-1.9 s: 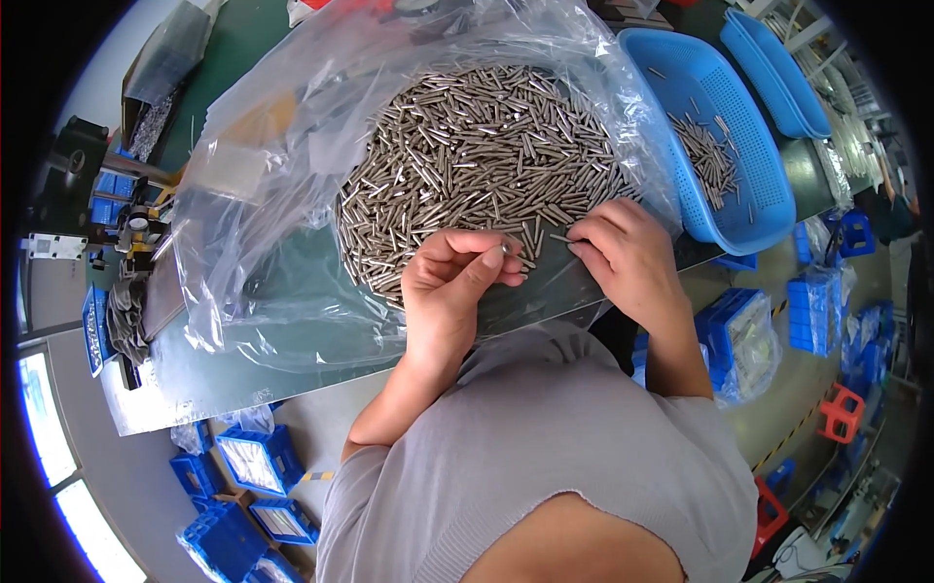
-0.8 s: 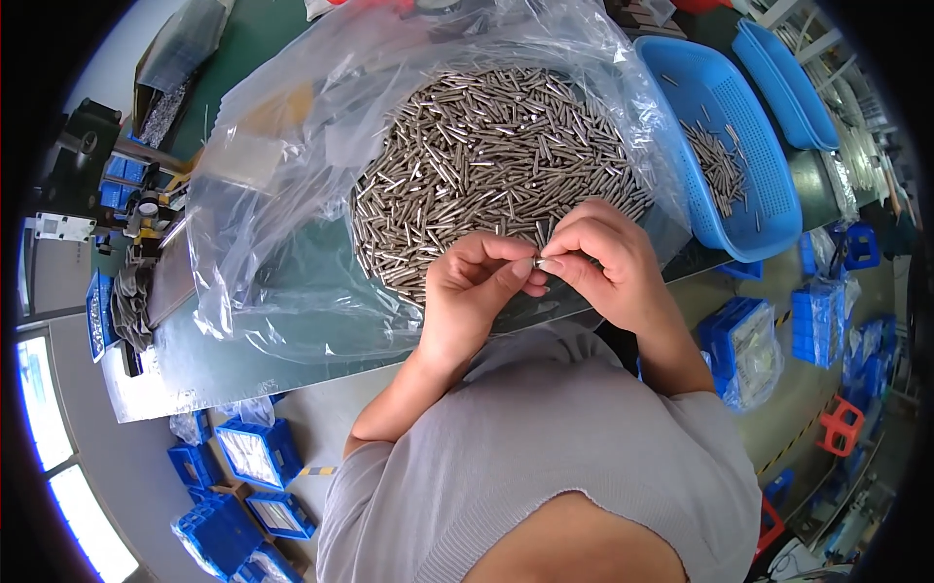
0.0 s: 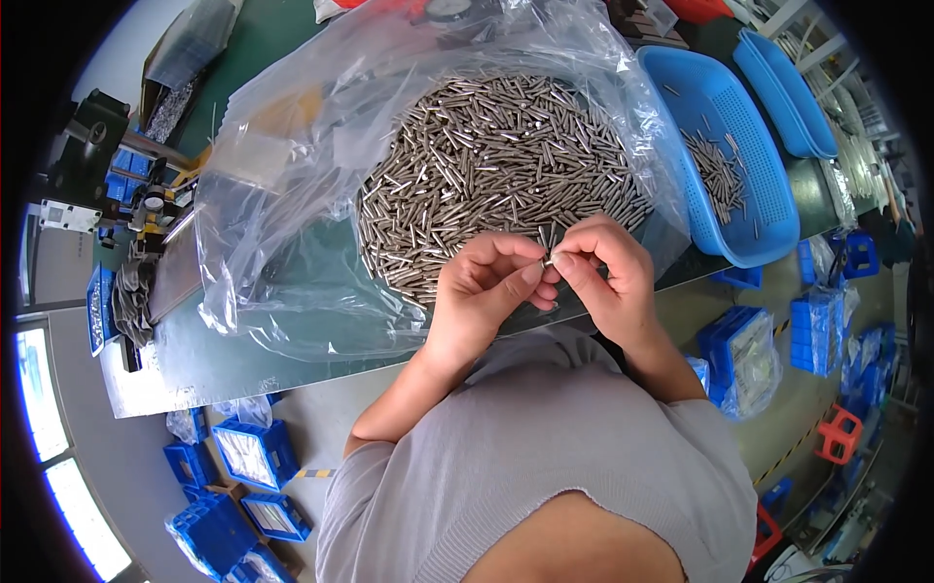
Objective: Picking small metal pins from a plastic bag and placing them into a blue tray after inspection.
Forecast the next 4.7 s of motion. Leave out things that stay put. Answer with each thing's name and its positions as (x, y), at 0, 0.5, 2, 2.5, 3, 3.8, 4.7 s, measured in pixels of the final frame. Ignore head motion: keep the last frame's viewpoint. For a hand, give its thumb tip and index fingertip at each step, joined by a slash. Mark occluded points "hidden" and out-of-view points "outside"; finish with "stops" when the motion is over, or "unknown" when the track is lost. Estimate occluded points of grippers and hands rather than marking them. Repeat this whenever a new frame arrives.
small metal pin: (549, 262) (549, 263) (537, 259) (540, 260) (536, 260) (539, 254) (538, 246)
left hand: (533, 268)/(539, 253) (534, 277)/(534, 263) (512, 261)/(522, 254) (519, 265)/(526, 258) (522, 266)/(527, 259) (530, 265)/(533, 251) (520, 260)/(531, 233)
right hand: (558, 258)/(569, 257) (555, 262)/(566, 261) (551, 248)/(558, 246) (553, 252)/(557, 249) (548, 254)/(556, 254) (553, 244)/(559, 242) (553, 242)/(546, 247)

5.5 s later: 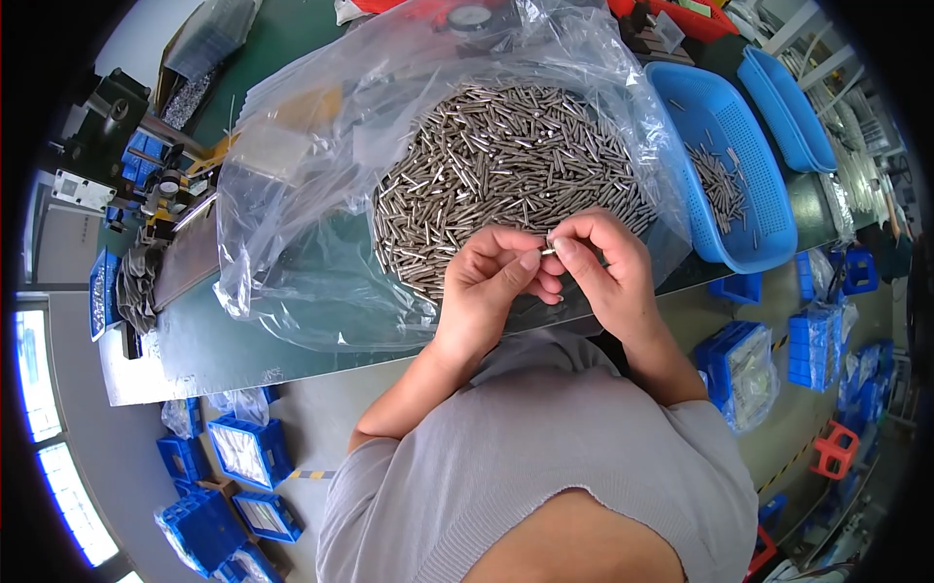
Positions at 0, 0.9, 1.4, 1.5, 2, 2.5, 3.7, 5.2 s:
left hand: (532, 256)/(539, 242) (518, 250)/(531, 245) (520, 252)/(531, 247) (523, 254)/(532, 250) (523, 257)/(533, 249) (525, 259)/(532, 253) (527, 257)/(537, 271) (534, 266)/(531, 278)
right hand: (562, 241)/(564, 240) (563, 251)/(567, 240) (561, 246)/(562, 238) (562, 243)/(564, 237) (557, 243)/(557, 240) (554, 248)/(555, 243) (549, 262)/(549, 246) (547, 267)/(546, 254)

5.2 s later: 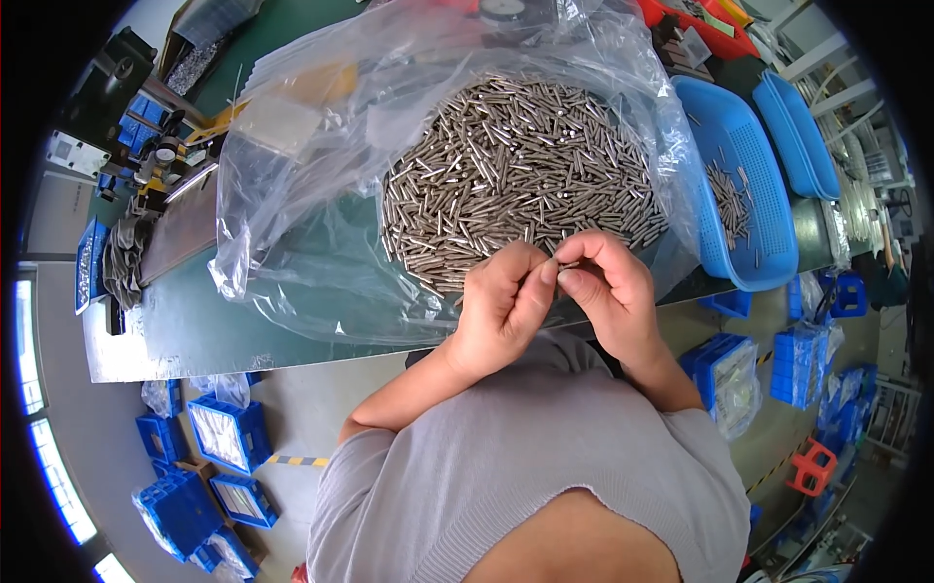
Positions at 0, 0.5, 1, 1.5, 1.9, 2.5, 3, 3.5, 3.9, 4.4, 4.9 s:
small metal ring gauge: (553, 264) (548, 261) (540, 262) (541, 267) (538, 255) (515, 254) (517, 275) (503, 265) (511, 262) (514, 262) (504, 274)
small metal pin: (566, 265) (559, 259) (549, 258) (548, 259) (541, 252) (527, 250) (518, 277) (505, 265) (181, 238) (169, 232) (162, 228)
left hand: (550, 267)/(545, 278) (538, 257)/(550, 255) (533, 264)/(537, 254) (533, 266)/(535, 261) (529, 257)/(530, 248) (502, 256)/(507, 249) (499, 269)/(506, 268) (487, 264)/(489, 265) (501, 256)/(503, 255) (509, 259)/(512, 259) (493, 272)/(500, 270)
right hand: (563, 269)/(563, 256) (571, 255)/(576, 250) (566, 250)/(570, 250) (563, 253)/(568, 253) (555, 251)/(556, 246) (552, 239)/(544, 228) (535, 265)/(538, 260) (539, 240)/(538, 235) (212, 197)/(198, 197) (211, 179)/(212, 181) (177, 175)/(170, 178)

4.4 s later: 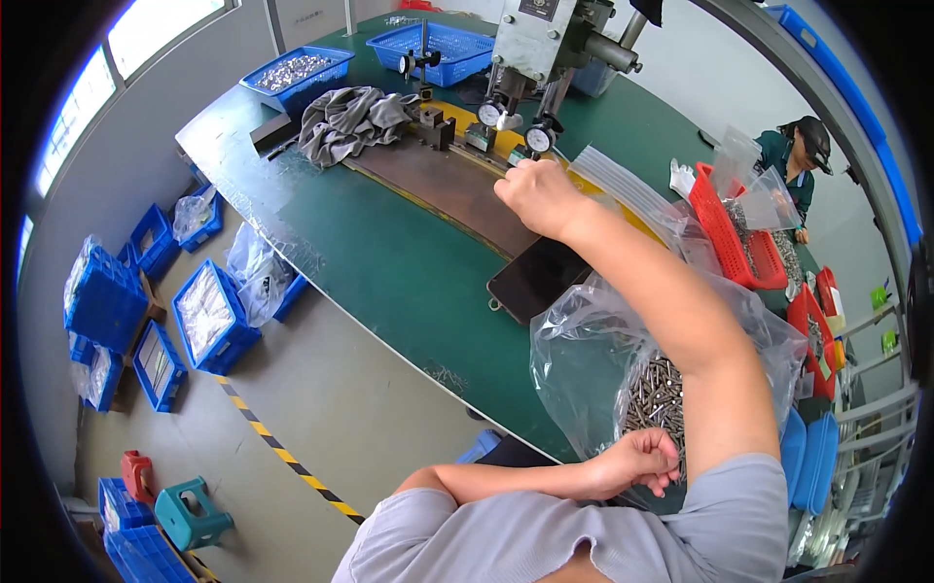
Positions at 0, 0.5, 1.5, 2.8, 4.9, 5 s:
small metal pin: (577, 239) (513, 195) hidden hidden hidden hidden
right hand: (519, 194)/(517, 195) (583, 196)/(576, 188) (670, 460)/(682, 448) (687, 478)/(692, 473) (695, 464)/(699, 463) (709, 464)/(707, 462)

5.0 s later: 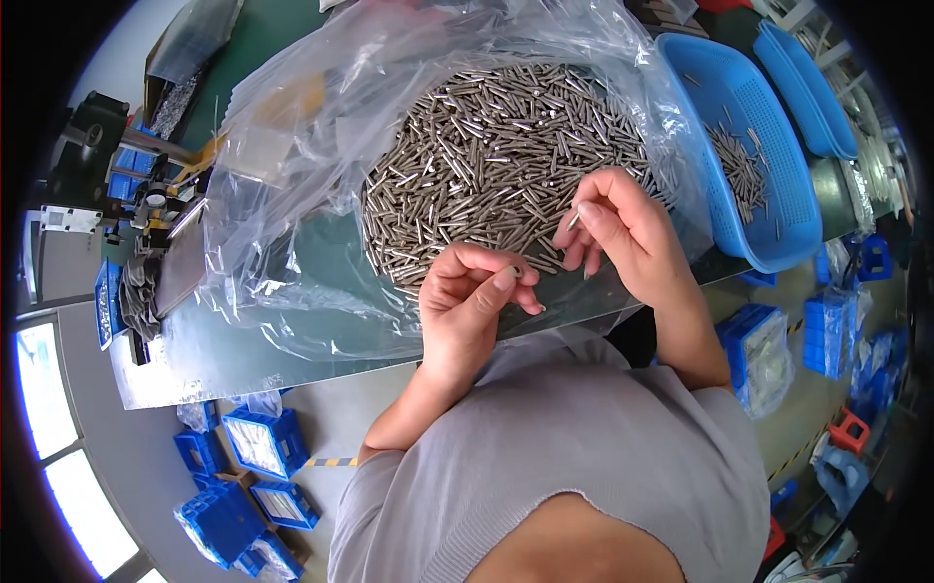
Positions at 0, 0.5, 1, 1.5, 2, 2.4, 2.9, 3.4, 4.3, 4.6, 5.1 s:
small metal ring gauge: (517, 271) (521, 273) (525, 272) (523, 274) (526, 277) (522, 277) (528, 282) (532, 277) (521, 272) (525, 272) (535, 279)
small metal pin: (574, 220) (531, 267) (531, 269) (528, 271) (531, 272) (529, 273) (532, 279) (537, 274) hidden hidden hidden
small metal pin: hidden hidden hidden hidden hidden hidden hidden hidden hidden (560, 250) (540, 276)
left hand: (505, 273)/(506, 268) (510, 274)/(511, 269) (512, 274)/(513, 269) (511, 275)/(512, 269) (514, 282)/(517, 272) (512, 282)/(511, 273) (516, 288)/(518, 280) (521, 284)/(523, 275) (510, 277)/(511, 270) (514, 275)/(516, 267) (524, 285)/(523, 274)
right hand: (579, 214)/(577, 212) (552, 266)/(547, 255) (548, 263)/(549, 253) (545, 267)/(548, 262) (547, 268)/(550, 263) (547, 265)/(551, 264) (547, 272)/(549, 270) (550, 272)/(555, 267) (580, 223)/(580, 208) (576, 243)/(587, 232) (547, 274)/(561, 261)

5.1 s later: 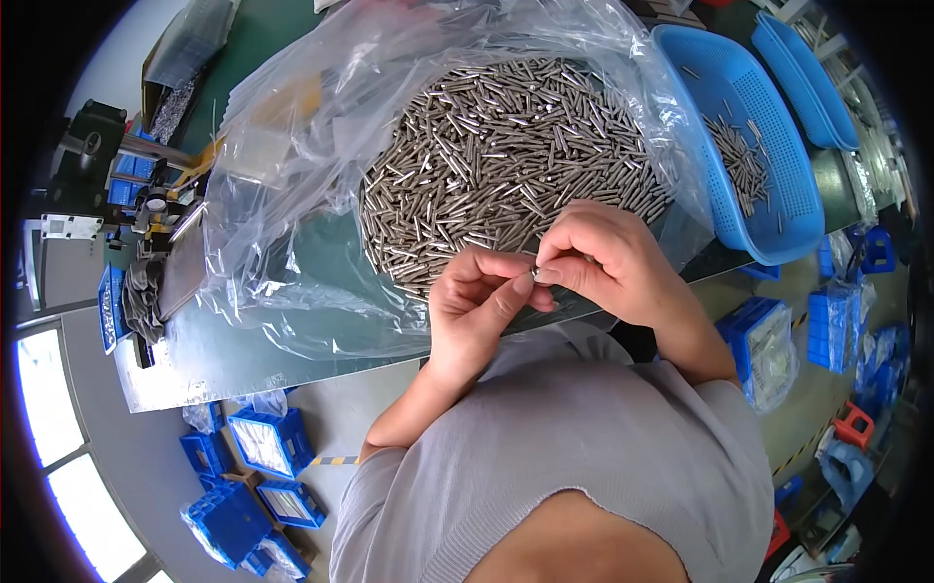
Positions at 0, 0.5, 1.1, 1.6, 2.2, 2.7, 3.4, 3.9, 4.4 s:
small metal ring gauge: (533, 274) (531, 268) (517, 266) (515, 264) (521, 268) (527, 267) (518, 264) (523, 271) (529, 268)
small metal pin: hidden hidden hidden (535, 229) (525, 265) (770, 153) hidden hidden hidden
left hand: (521, 281)/(521, 270) (521, 276)/(521, 265) (507, 271)/(508, 265) (503, 270)/(505, 262) (511, 275)/(510, 266) (514, 275)/(513, 266) (507, 271)/(506, 262) (515, 277)/(514, 268) (518, 276)/(520, 265)
right hand: (543, 270)/(557, 256) (537, 260)/(544, 258) (713, 164)/(724, 150) (550, 232)/(554, 227) (539, 266)/(540, 261) (756, 174)/(767, 164) (594, 254)/(596, 251) (561, 258)/(554, 251) (548, 263)/(550, 259)

